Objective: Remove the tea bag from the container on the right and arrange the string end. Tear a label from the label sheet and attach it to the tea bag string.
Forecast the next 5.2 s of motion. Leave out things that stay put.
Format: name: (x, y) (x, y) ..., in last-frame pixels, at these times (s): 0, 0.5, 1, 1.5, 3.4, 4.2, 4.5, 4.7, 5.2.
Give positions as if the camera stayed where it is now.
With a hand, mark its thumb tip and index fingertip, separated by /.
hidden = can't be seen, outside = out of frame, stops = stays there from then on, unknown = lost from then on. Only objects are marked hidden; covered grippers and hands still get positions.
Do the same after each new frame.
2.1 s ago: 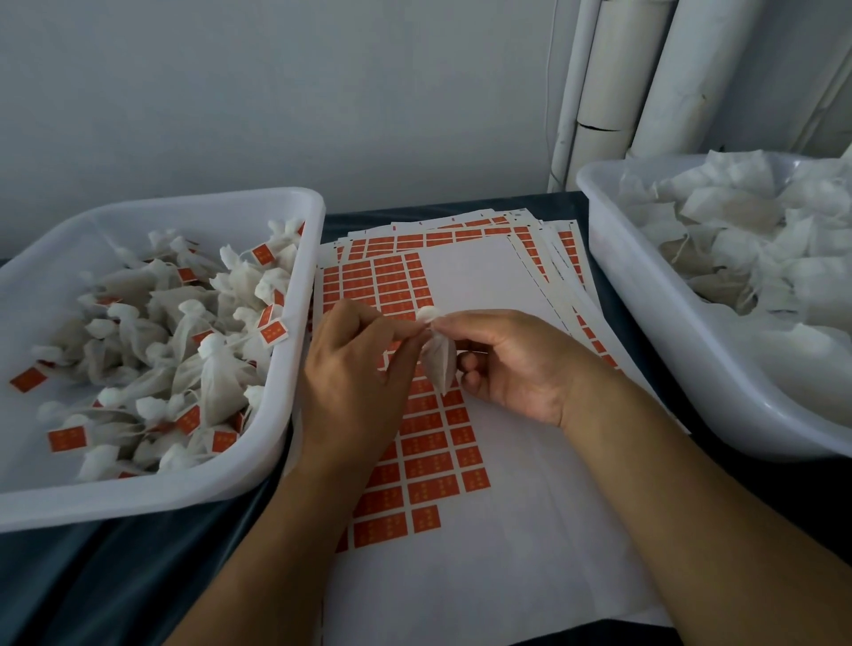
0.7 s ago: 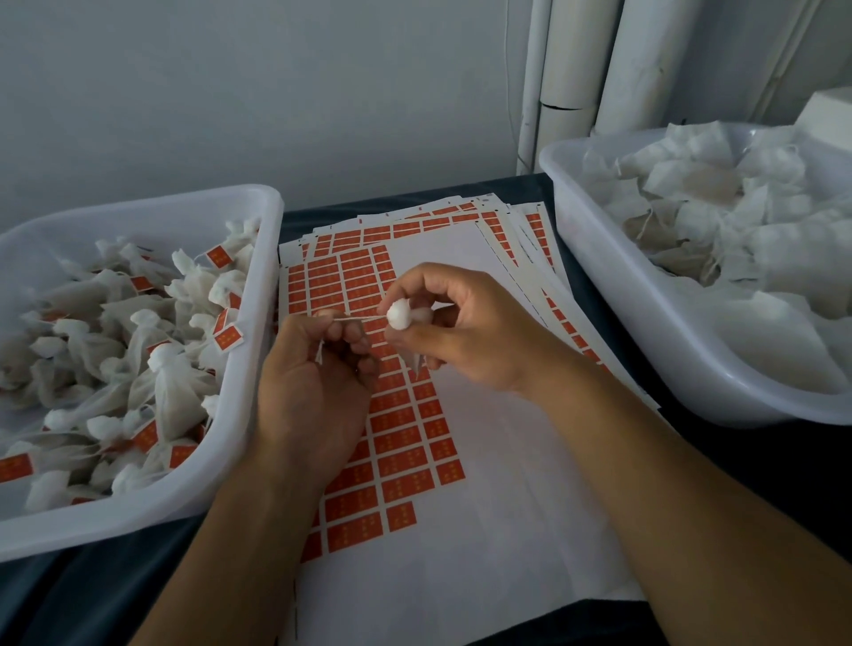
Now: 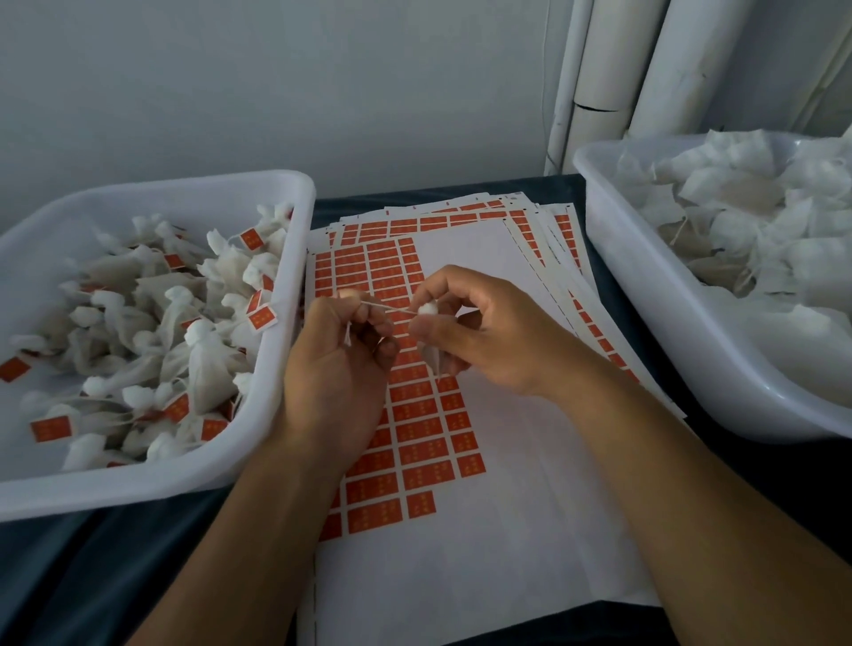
white drawstring tea bag: (433, 338) (435, 352) (425, 371) stops
small orange label: (393, 512) (393, 512) (393, 512) hidden (398, 506) (392, 454) (390, 436) (416, 424) (434, 290)
left hand: (369, 316)/(367, 312) (385, 302)/(400, 315) (461, 572)/(458, 426) outside/(487, 538) (454, 529)/(436, 481) (372, 425)/(368, 444) (386, 437)/(374, 435) (406, 422)/(397, 428) (432, 311)/(428, 301)
right hand: (407, 316)/(413, 307) (419, 350)/(414, 322) (445, 432)/(444, 369) (465, 530)/(458, 493) (475, 499)/(463, 467) (459, 505)/(431, 490) (526, 432)/(616, 385) (391, 522)/(380, 524) (434, 264)/(436, 293)

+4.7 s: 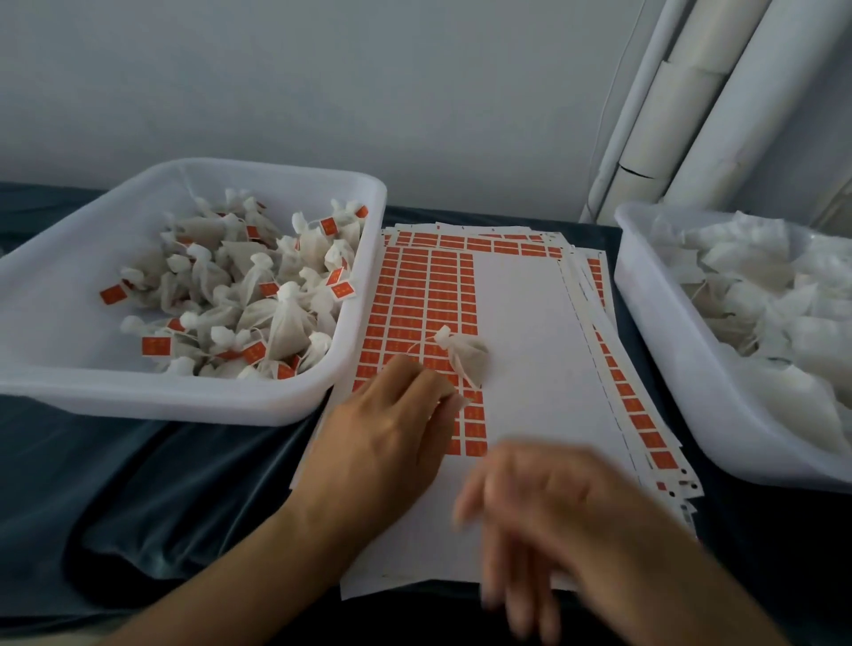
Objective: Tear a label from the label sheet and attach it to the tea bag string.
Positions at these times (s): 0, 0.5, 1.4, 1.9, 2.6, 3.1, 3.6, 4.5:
white drawstring tea bag: (465, 356) (465, 356) (475, 356) (475, 378) (476, 384) (473, 387) (470, 389) (456, 377)
small orange label: (459, 400) (486, 298) (502, 296) (490, 297) (466, 321) (461, 318) (465, 317) (469, 316)
left hand: (456, 393)/(445, 399) (483, 314)/(479, 305) (461, 318)/(465, 312) (469, 335)/(475, 313) (476, 342)/(482, 296) (460, 312)/(463, 270) (465, 320)/(467, 279) (475, 322)/(458, 279)
right hand: (461, 446)/(435, 460) (493, 275)/(488, 300) (523, 278)/(521, 287) (512, 286)/(514, 271) (479, 307)/(485, 286) (474, 307)/(472, 294) (474, 312)/(469, 310) (485, 297)/(483, 295)

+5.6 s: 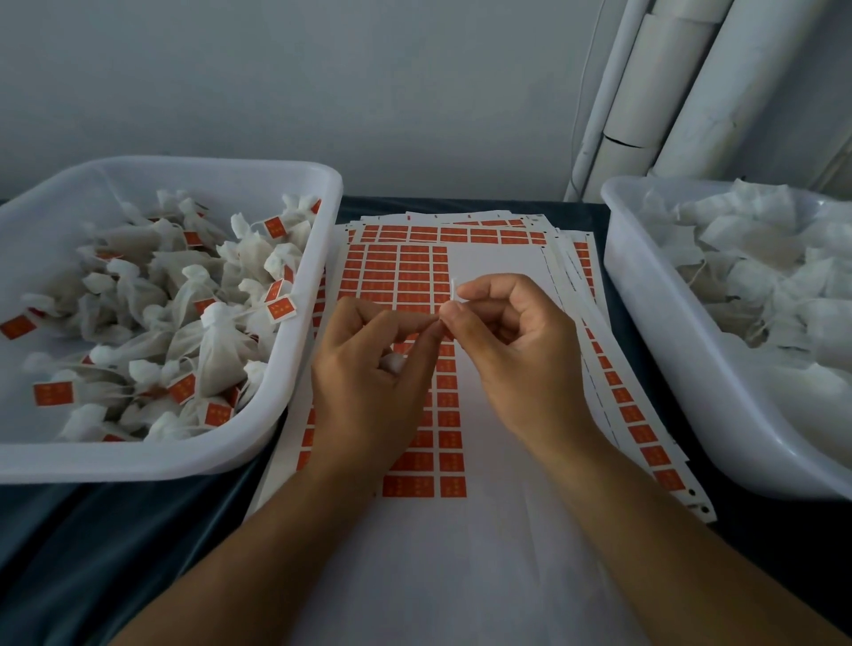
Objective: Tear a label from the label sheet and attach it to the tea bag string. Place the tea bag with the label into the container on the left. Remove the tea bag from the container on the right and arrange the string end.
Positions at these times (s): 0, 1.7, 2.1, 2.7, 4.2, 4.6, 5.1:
white drawstring tea bag: (394, 364) (107, 391) (136, 398) stops
white drawstring tea bag: hidden hidden hidden hidden (678, 154) (444, 242) (404, 332)
small orange label: (443, 317) (204, 256) (182, 389) stops
right hand: (448, 302)/(461, 287) (162, 223)/(170, 245) (296, 213)/(299, 180) (719, 250)/(712, 245) (672, 154)/(687, 124) (488, 211)/(475, 190) (461, 266)/(447, 269)

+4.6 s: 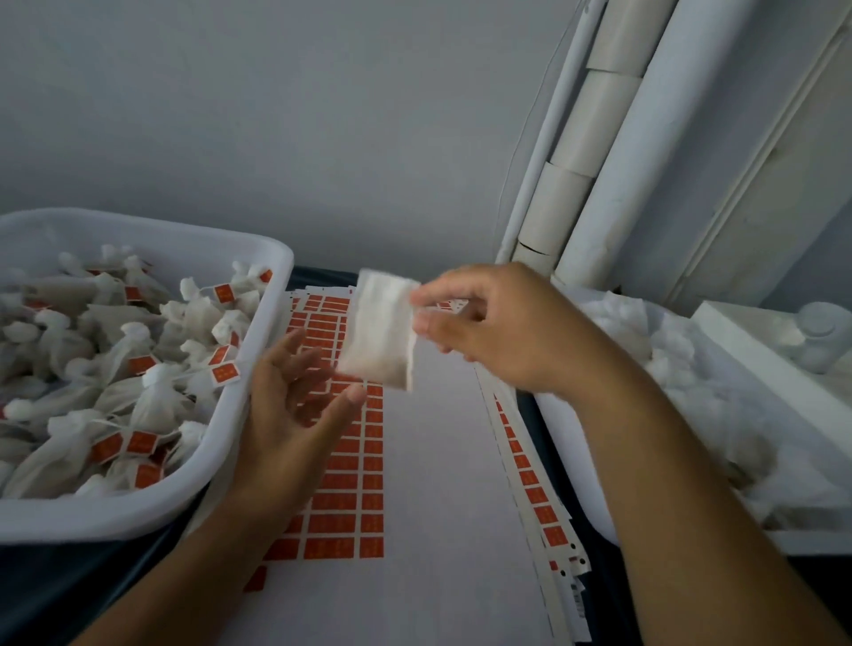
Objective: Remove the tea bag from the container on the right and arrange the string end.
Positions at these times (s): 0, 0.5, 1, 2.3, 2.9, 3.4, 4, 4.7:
white drawstring tea bag: (379, 330) (339, 400) (350, 409) (360, 425) (391, 412) (357, 404) (334, 386) (333, 403)
left hand: (363, 382)/(309, 327) (359, 389)/(345, 385) (378, 399)/(368, 392) (374, 434)/(362, 404) (398, 416)/(360, 362) (341, 384)/(387, 415) (346, 382)/(368, 404) (327, 376)/(371, 397)
right hand: (415, 312)/(406, 292) (392, 348)/(381, 348) (374, 382)/(383, 405) (432, 333)/(420, 360) (431, 338)/(413, 358) (358, 402)/(343, 428) (350, 411)/(331, 427) (351, 406)/(344, 434)

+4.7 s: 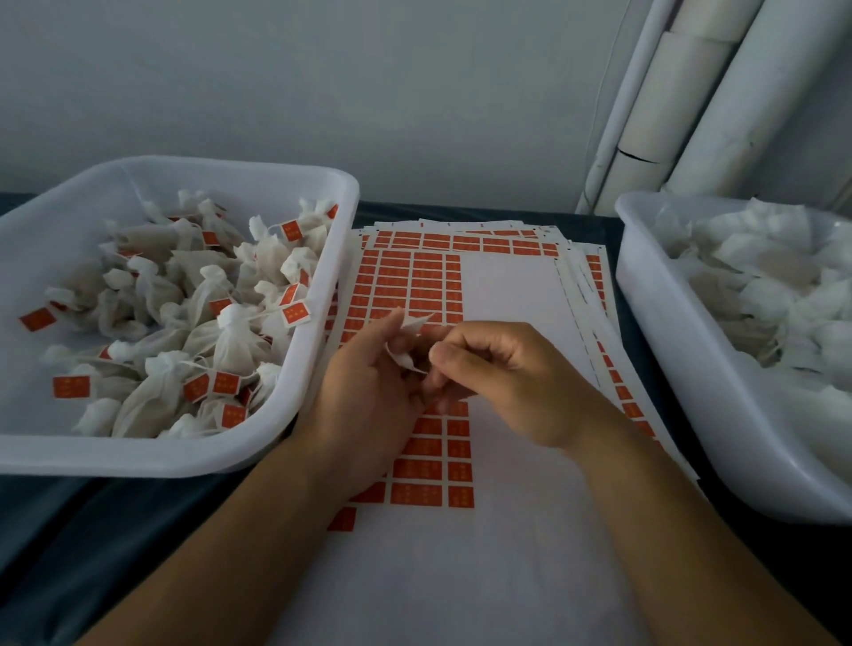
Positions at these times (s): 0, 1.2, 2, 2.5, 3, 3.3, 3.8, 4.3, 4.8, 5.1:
white drawstring tea bag: (411, 342) hidden (449, 392) (428, 387) (427, 384) (442, 369) (459, 350) (463, 351) (457, 359) (459, 370)
left hand: (403, 313)/(453, 336) (464, 372)/(489, 393) (421, 333)/(460, 373) (409, 318)/(442, 358) (400, 313)/(436, 353) (400, 307)/(442, 350) (463, 347)/(479, 362) (463, 327)/(459, 332) (447, 322)/(443, 330) (446, 327)/(439, 340)
right hand: (432, 345)/(425, 376) (432, 357)/(419, 362) (434, 362)/(440, 354) (426, 371)/(416, 347) (422, 384)/(412, 355) (436, 356)/(431, 334) (457, 329)/(451, 327) (463, 316)/(452, 330) (467, 327)/(452, 339) (466, 326)/(447, 337)

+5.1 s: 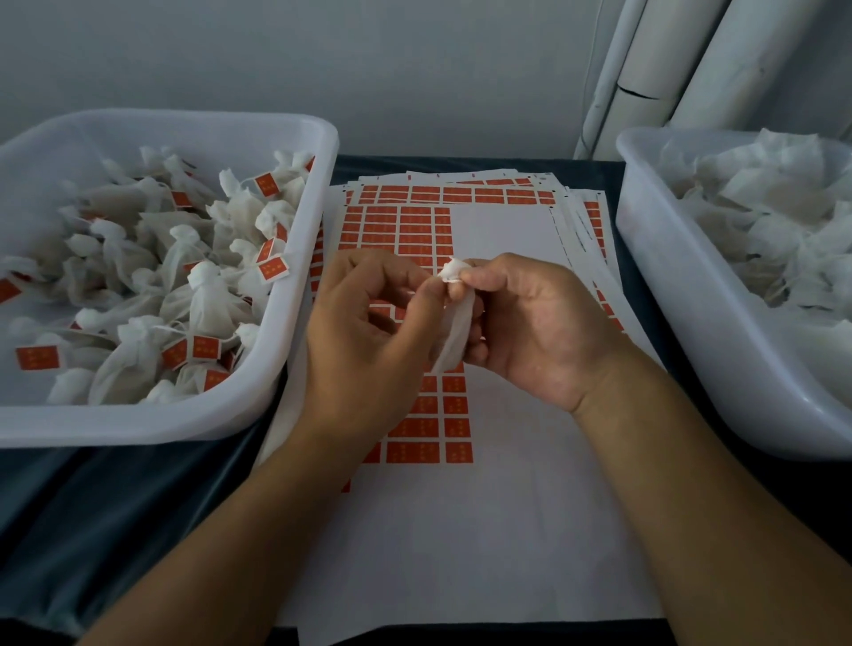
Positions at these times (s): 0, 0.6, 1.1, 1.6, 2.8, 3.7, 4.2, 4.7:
white drawstring tea bag: (453, 321) (445, 326) (460, 316) (447, 330) (445, 318) (458, 336) (457, 350) (451, 363)
left hand: (436, 276)/(429, 290) (432, 277)/(422, 288) (430, 280)/(450, 266) (444, 293)/(435, 296) (392, 273)/(410, 288) (386, 264)/(401, 280) (396, 270)/(407, 284) (428, 333)/(422, 305)
right hand: (458, 274)/(438, 286) (452, 276)/(425, 294) (466, 268)/(440, 291) (446, 290)/(433, 322) (418, 294)/(440, 272) (429, 330)/(440, 299) (428, 333)/(445, 324) (442, 336)/(445, 331)

